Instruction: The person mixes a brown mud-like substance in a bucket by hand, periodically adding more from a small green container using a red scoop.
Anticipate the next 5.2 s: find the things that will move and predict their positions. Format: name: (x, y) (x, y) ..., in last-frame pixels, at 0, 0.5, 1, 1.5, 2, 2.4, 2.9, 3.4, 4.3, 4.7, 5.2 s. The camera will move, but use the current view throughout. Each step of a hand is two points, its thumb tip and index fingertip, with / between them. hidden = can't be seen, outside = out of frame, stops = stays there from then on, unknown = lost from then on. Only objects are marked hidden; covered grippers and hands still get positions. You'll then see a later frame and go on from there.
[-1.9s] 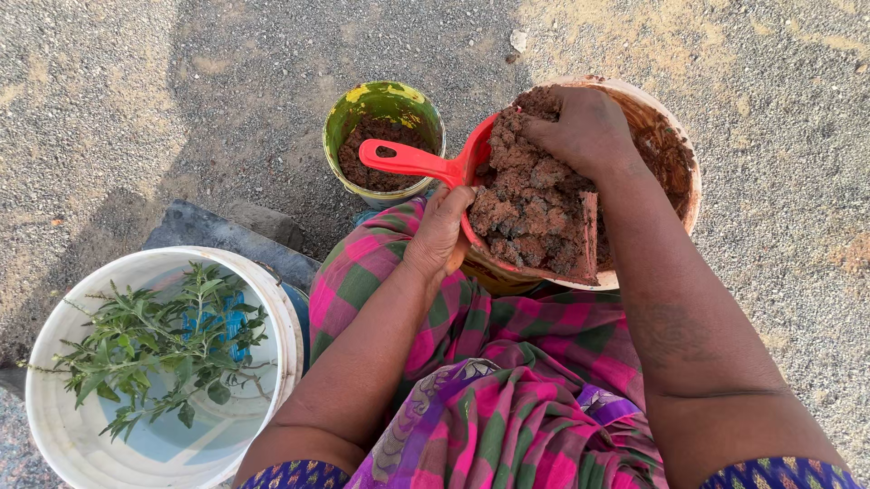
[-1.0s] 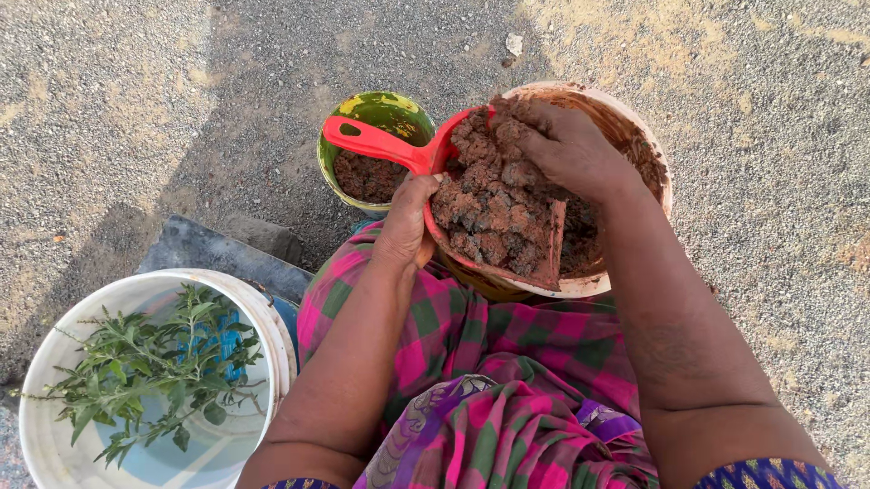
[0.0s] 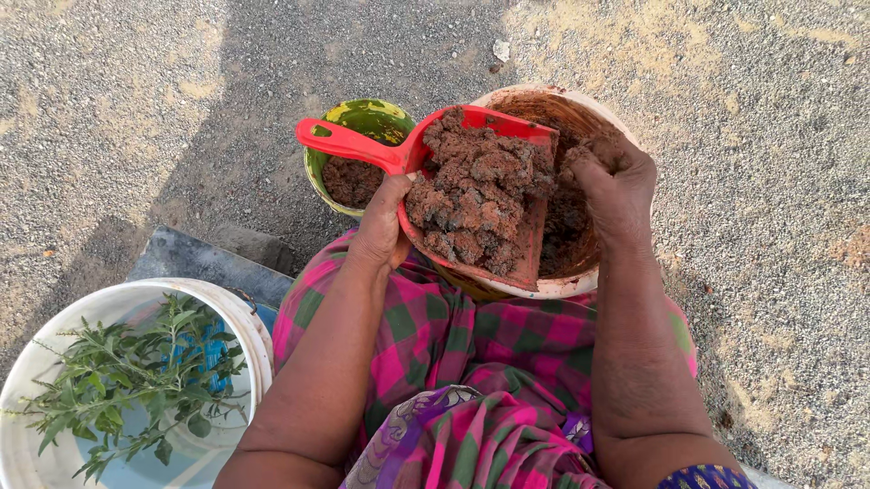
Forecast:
red plastic dustpan scoop: (462, 182) (462, 184) (455, 180) (441, 112) stops
left hand: (411, 176)/(431, 164) (409, 179)/(425, 167) (400, 170)/(416, 158) (391, 82)/(408, 82) (394, 95)/(409, 94) (393, 93)/(406, 95) (392, 91)/(403, 88) (393, 89)/(404, 87) (395, 87)/(403, 79) stops
right hand: (579, 159)/(577, 142) (584, 164)/(572, 141) (553, 173)/(536, 176) (541, 119)/(533, 129) (543, 139)/(549, 124) (513, 139)/(528, 97) (526, 158)/(558, 134) (543, 158)/(548, 125) (514, 136)/(530, 96) (522, 152)/(522, 125) (513, 146)/(526, 86)

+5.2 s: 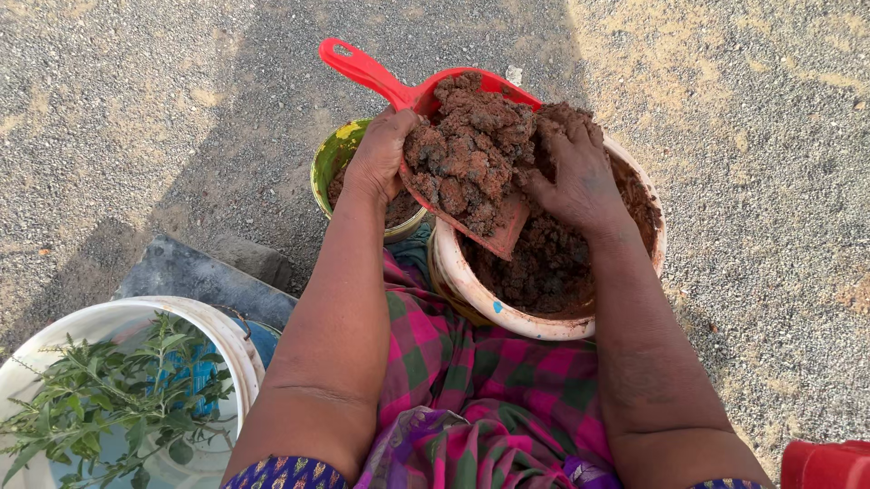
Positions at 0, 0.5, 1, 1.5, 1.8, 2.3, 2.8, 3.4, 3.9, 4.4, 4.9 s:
left hand: (416, 117)/(426, 108) (415, 116)/(426, 105) (420, 115)/(431, 102) (421, 119)/(434, 108) (423, 118)/(433, 102) (421, 114)/(432, 103) (422, 119)/(428, 86) (418, 116)/(428, 98) stops
right hand: (530, 181)/(547, 122) (557, 179)/(566, 163) (517, 183)/(551, 88) (517, 181)/(551, 104) (518, 176)/(554, 109) (559, 169)/(566, 144) (547, 176)/(561, 143) (536, 174)/(541, 135) (538, 215)/(537, 189) (498, 205)/(505, 165) (558, 212)/(557, 182)

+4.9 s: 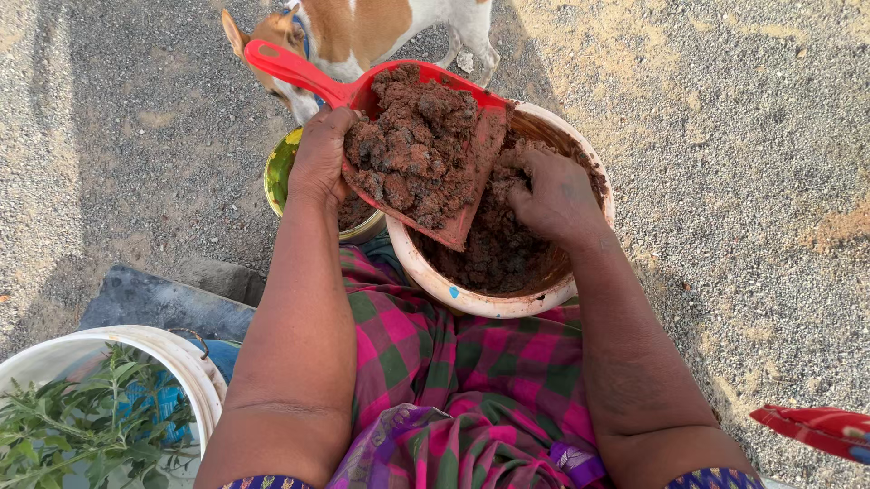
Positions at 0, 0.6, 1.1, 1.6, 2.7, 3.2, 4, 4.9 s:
red plastic dustpan scoop: (405, 139) (401, 140) (401, 134) (403, 135) (402, 138) (403, 136) (386, 130) (391, 156)
left hand: (355, 110)/(364, 101) (347, 98)/(365, 99) (345, 90)/(363, 93) (350, 96)/(364, 88) (352, 97)/(368, 94) (348, 97)/(361, 93) (330, 100)/(337, 93) (341, 117)/(353, 112)
right hand: (508, 192)/(503, 162) (501, 177)/(508, 151) (434, 203)/(464, 152) (443, 190)/(466, 147) (502, 187)/(496, 157) (523, 169)/(515, 136) (448, 190)/(455, 154) (453, 174)/(460, 112)

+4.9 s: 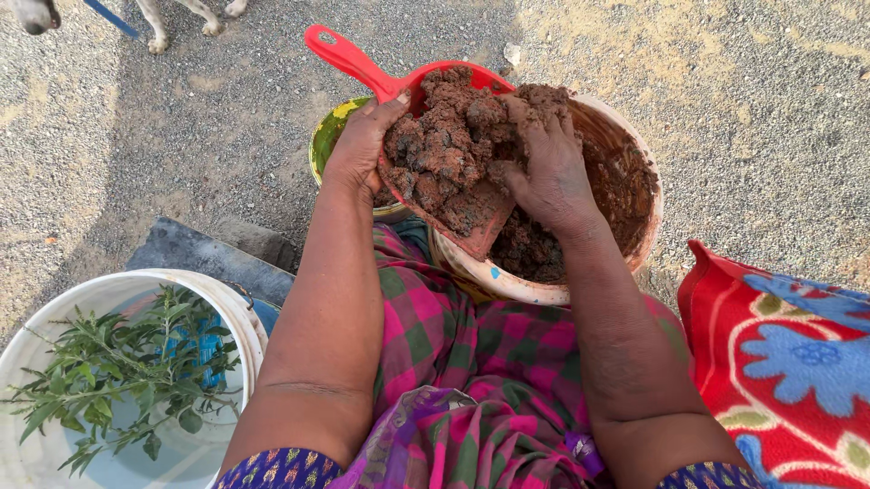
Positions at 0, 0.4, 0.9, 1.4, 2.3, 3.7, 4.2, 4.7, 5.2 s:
right hand: (503, 169)/(521, 107) (519, 183)/(526, 142) (548, 169)/(550, 129) (529, 173)/(533, 127) (583, 150)/(583, 132) (506, 170)/(486, 117) (542, 162)/(547, 143) (506, 193)/(505, 151) (585, 160)/(573, 123)

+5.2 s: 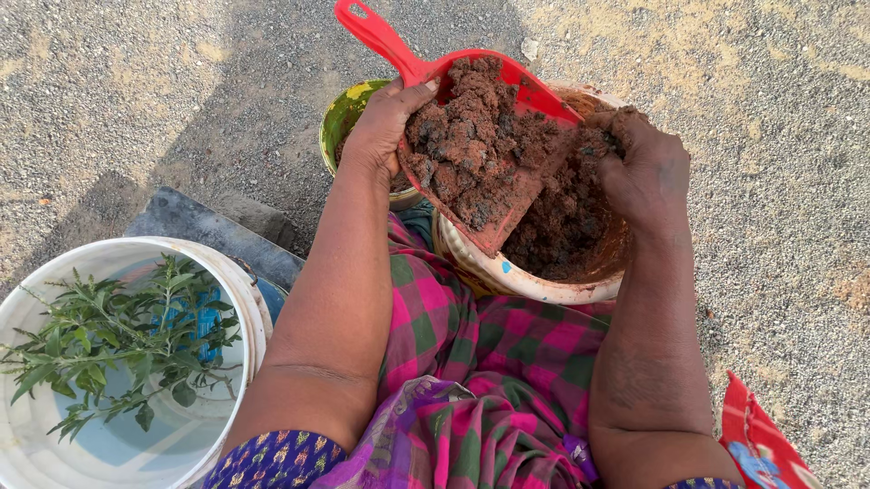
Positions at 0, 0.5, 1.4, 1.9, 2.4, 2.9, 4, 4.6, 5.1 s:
red plastic dustpan scoop: (466, 136) (467, 135) (469, 133) (472, 133) (498, 118) stops
left hand: (433, 86)/(436, 78) (433, 84)/(439, 75) (433, 84)/(430, 73) (436, 82)/(440, 73) (459, 73)/(467, 66) stops
right hand: (612, 162)/(603, 124) (607, 151)/(613, 124) (593, 169)/(589, 139) (548, 167)/(566, 128) (550, 143)/(552, 89) (518, 162)/(532, 114) (514, 169)/(536, 135) (582, 169)/(588, 129) (576, 179)/(576, 160)

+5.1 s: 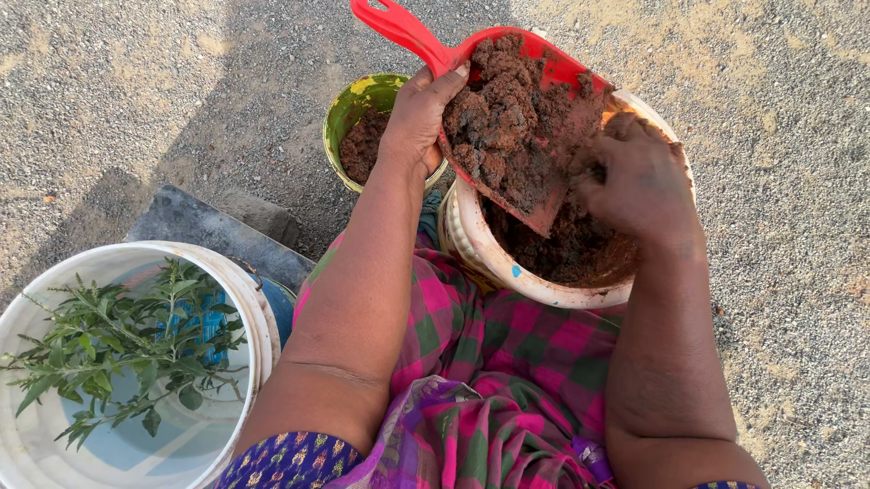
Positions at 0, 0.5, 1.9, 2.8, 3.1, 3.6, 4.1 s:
red plastic dustpan scoop: (506, 113) (504, 111) (507, 125) (478, 126) (466, 131) (460, 138) (454, 139)
left hand: (463, 71)/(465, 63) (460, 69)/(466, 63) (474, 79)/(476, 69) (438, 78)/(443, 71) (426, 86)/(433, 84) (418, 99)/(424, 91) (408, 98)/(413, 92)
right hand: (582, 178)/(582, 159) (530, 217)/(515, 188) (535, 150)/(544, 112) (588, 156)/(591, 132) (567, 171)/(576, 126) (565, 179)/(552, 143) (534, 188)/(544, 138)

